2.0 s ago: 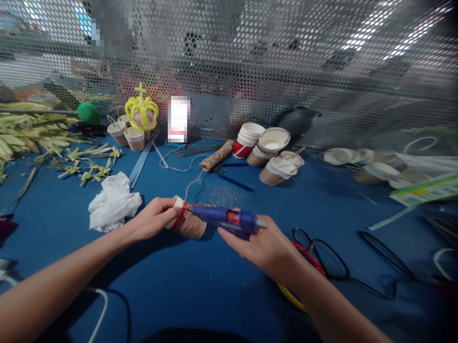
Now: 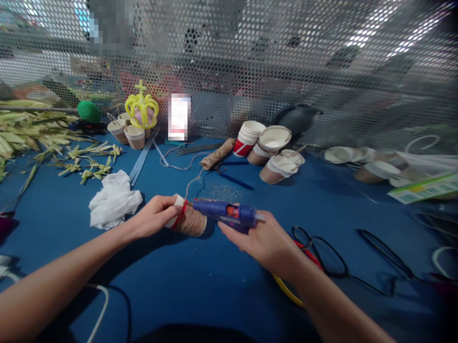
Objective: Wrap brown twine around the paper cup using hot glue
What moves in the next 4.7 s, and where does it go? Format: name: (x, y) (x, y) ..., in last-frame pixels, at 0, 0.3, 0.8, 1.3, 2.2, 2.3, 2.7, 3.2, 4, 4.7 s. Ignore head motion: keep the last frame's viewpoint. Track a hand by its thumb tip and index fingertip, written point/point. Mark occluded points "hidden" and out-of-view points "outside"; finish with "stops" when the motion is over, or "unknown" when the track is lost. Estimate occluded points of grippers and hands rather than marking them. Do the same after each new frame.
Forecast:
blue hot glue gun: (229, 214) (228, 211) (231, 212) (232, 214) (240, 203) (247, 195) (247, 193) (249, 197) stops
brown twine strand: (190, 183) (190, 183) (190, 183) (190, 183) (190, 183) (190, 183) (190, 183) (193, 186) (197, 195) (198, 194)
left hand: (184, 208)/(190, 216) (183, 208)/(186, 219) (183, 209)/(189, 219) (183, 211)/(190, 219) (183, 210)/(183, 222) (183, 211)/(183, 222) (183, 213)/(188, 223) (183, 214)/(180, 226) (185, 212)/(185, 223) (186, 212)/(184, 225)
right hand: (225, 220)/(227, 230) (221, 219)/(235, 235) (220, 223)/(232, 237) (222, 227)/(232, 240) (227, 217)/(237, 230) (235, 207)/(247, 220) (242, 194)/(249, 204) (191, 191)/(195, 204) (196, 189)/(198, 195) (196, 192)/(198, 199)

